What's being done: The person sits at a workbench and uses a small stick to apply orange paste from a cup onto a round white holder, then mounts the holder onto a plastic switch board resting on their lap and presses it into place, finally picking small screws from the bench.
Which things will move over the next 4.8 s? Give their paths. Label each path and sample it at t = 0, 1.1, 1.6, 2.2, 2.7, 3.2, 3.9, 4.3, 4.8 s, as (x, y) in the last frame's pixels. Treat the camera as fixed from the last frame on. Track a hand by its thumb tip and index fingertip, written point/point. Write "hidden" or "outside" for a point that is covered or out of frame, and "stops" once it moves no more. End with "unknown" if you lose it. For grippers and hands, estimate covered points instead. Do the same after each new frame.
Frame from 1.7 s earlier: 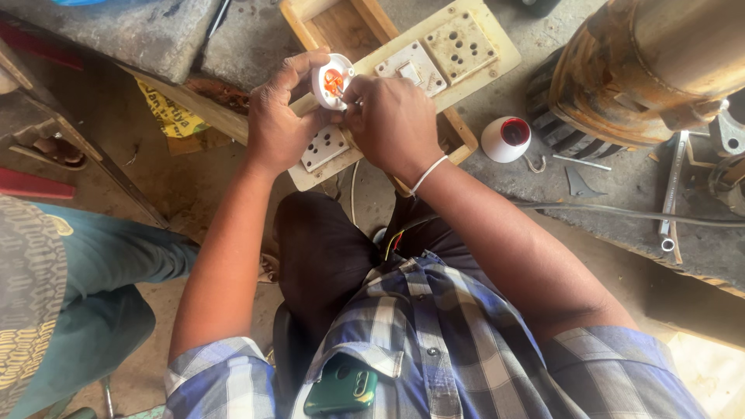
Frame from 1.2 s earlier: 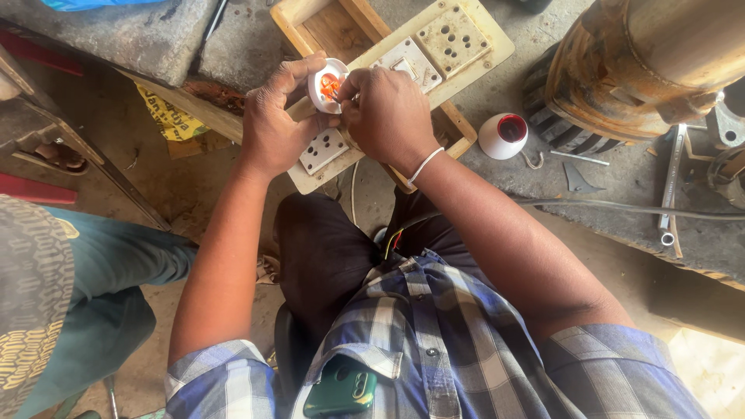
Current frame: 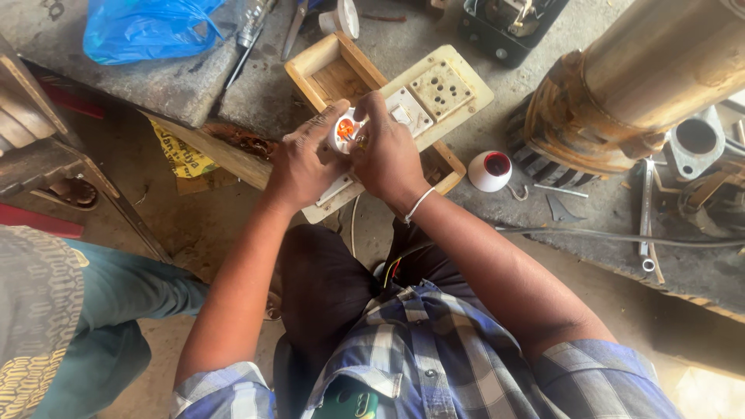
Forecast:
small yellow screwdriver: hidden (410, 142) (393, 151) (390, 151) (386, 145) stops
left hand: (352, 153)/(341, 100) (364, 161)/(353, 114) stops
right hand: (353, 147)/(362, 114) (431, 152)/(430, 143) (398, 159)/(402, 144) (397, 162)/(398, 144) (396, 149)/(401, 128) (391, 169)/(396, 137) (395, 163)/(397, 133) (394, 159)/(403, 132) (389, 155)/(409, 153)

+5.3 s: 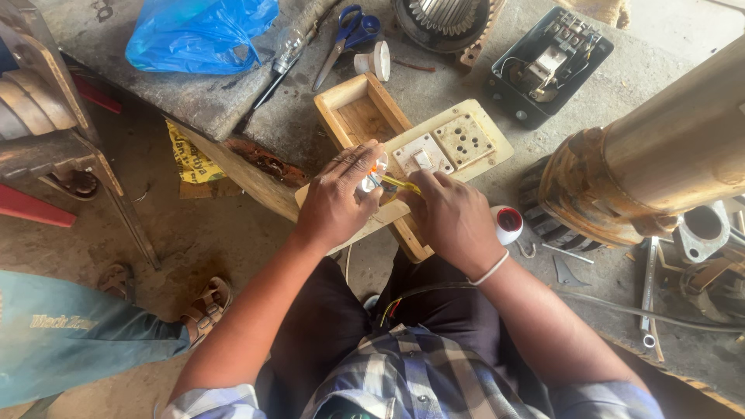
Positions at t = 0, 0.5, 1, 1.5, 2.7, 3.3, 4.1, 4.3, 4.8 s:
round white bulb holder with orange socket: (372, 172) (369, 174) (375, 183) (373, 169) (428, 210) (421, 213) (410, 204) (415, 214) (410, 209)
cream plastic switch board: (402, 179) (403, 179) (402, 174) (408, 172) (408, 193) stops
small yellow screwdriver: (406, 185) (435, 194) (446, 192) (456, 188) (449, 222) (441, 236) (433, 220) (440, 227) (426, 228)
left hand: (380, 190)/(379, 143) (369, 184)/(373, 148) (388, 213)/(368, 155) (318, 220)/(327, 199) (346, 258)/(333, 218) (342, 256)/(329, 214) (340, 254)/(315, 199) (330, 249)/(316, 200) (376, 222)/(355, 176)
right hand: (401, 197)/(417, 188) (433, 207)/(445, 191) (438, 202)/(450, 189) (445, 198)/(456, 185) (425, 242)/(438, 187) (427, 245)/(434, 187) (394, 240)/(432, 188) (407, 253)/(429, 193) (406, 241)/(418, 182)

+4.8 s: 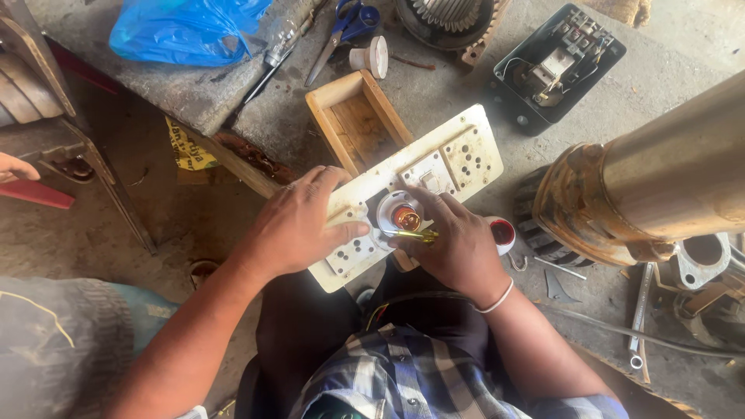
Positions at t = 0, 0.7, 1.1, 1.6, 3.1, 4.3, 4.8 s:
round white bulb holder with orange socket: (400, 215) (384, 208) (380, 210) (379, 207) (396, 224) (388, 236) (392, 237)
small yellow screwdriver: (417, 235) (395, 230) (404, 231) (403, 234) (414, 235) (404, 260) (413, 267)
left hand: (365, 228)/(346, 179) (379, 253)/(381, 177) (374, 231)/(369, 178) (359, 214)/(366, 174) (371, 227)/(384, 196) (370, 249)/(384, 210) (373, 245)/(388, 213)
right hand: (395, 248)/(410, 187) (362, 237)/(400, 189) (375, 237)/(400, 193) (390, 235)/(397, 192) (396, 272)/(398, 194) (390, 264)/(412, 229) (393, 265)/(414, 238)

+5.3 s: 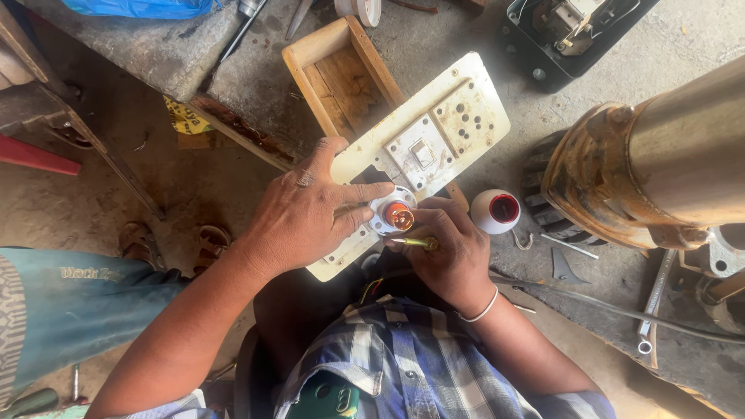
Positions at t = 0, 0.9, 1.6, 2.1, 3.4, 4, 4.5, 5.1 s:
round white bulb holder with orange socket: (393, 212) (414, 189) (487, 113) (379, 205) (390, 197) (386, 198) (386, 190) (390, 195)
cream plastic switch board: (396, 168) (396, 172) (444, 134) (391, 172) (399, 167) stops
small yellow screwdriver: (417, 242) (412, 251) (503, 183) (390, 266) (415, 255) (423, 235) (423, 211) (427, 214)
left hand: (369, 216)/(386, 186) (379, 180)/(405, 165) (339, 75)/(340, 81) (317, 53)/(313, 45) (370, 234)/(376, 214) (363, 228)/(372, 212) (364, 221)/(372, 206) (383, 236)/(380, 208)
right hand: (394, 242)/(416, 214) (397, 241)/(417, 209) (489, 169)/(499, 141) (391, 237)/(386, 226) (400, 234)/(401, 215) (411, 226)/(409, 203) (399, 214)/(411, 194) (407, 216)/(415, 199)

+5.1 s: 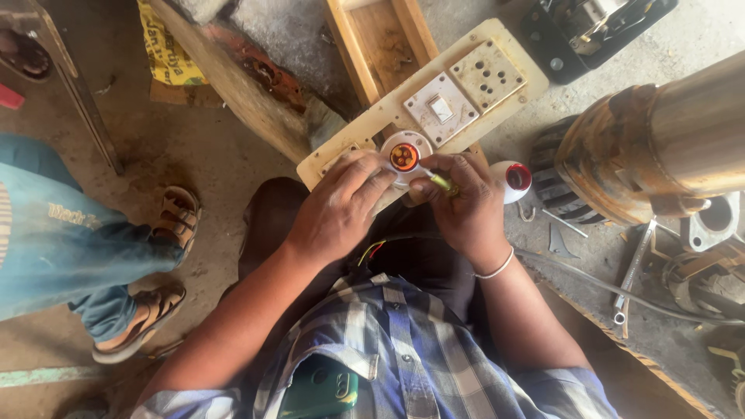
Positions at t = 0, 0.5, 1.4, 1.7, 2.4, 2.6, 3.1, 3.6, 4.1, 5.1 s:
round white bulb holder with orange socket: (405, 157) (397, 150) (383, 58) (385, 58) (390, 74) (395, 91) (386, 94) stops
cream plastic switch board: (420, 127) (415, 123) (422, 57) (419, 63) (426, 79) (408, 93) (404, 99) stops
small yellow screwdriver: (439, 179) (520, 181) (424, 147) (435, 148) (444, 153) (491, 114) (435, 128) (401, 78) (445, 81) (398, 171)
left hand: (391, 198)/(393, 169) (347, 196)/(381, 160) (339, 117)/(356, 69) (339, 118)/(356, 70) (343, 125)/(370, 81) (335, 117)/(374, 94) (326, 122)/(366, 106) (331, 127)/(371, 103) (333, 140)/(368, 101) (347, 186)/(346, 178)
right hand: (418, 180)/(429, 163) (496, 165)/(498, 152) (454, 145)/(444, 147) (462, 144)/(446, 142) (455, 158)/(452, 144) (457, 129)/(453, 123) (416, 137)/(421, 125) (395, 91)/(390, 66) (412, 95)/(419, 92) (367, 191)/(364, 187)

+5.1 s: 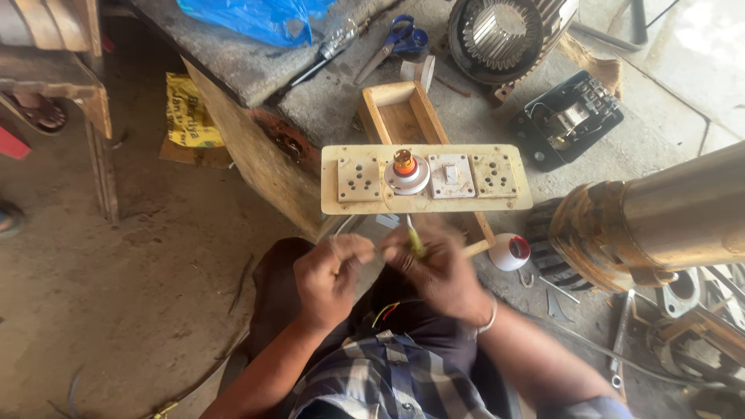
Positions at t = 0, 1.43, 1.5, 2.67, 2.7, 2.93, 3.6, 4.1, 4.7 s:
round white bulb holder with orange socket: (406, 171) (417, 171) (417, 169) (417, 178) (419, 175) (426, 169) (410, 176) (412, 192) (426, 217)
cream plastic switch board: (425, 179) (425, 174) (426, 174) (432, 178) (433, 176) (436, 175) (429, 181) (420, 183) (420, 197)
small yellow screwdriver: (414, 239) (405, 197) (406, 196) (404, 217) (403, 212) (402, 207) (385, 211) (454, 206) (424, 170)
left hand: (363, 250)/(363, 243) (406, 206)/(411, 205) (407, 205)/(411, 204) (399, 196)/(406, 183) (399, 197)/(407, 182) (413, 190)/(415, 179) (396, 180)/(397, 173) (395, 205)/(395, 194) (408, 241)/(408, 227)
right hand: (386, 256)/(383, 251) (414, 199)/(404, 176) (415, 199)/(405, 177) (422, 213)/(406, 179) (422, 208)/(407, 177) (423, 195)/(410, 169) (405, 207)/(395, 174) (453, 213)/(435, 174) (409, 182)/(413, 148)

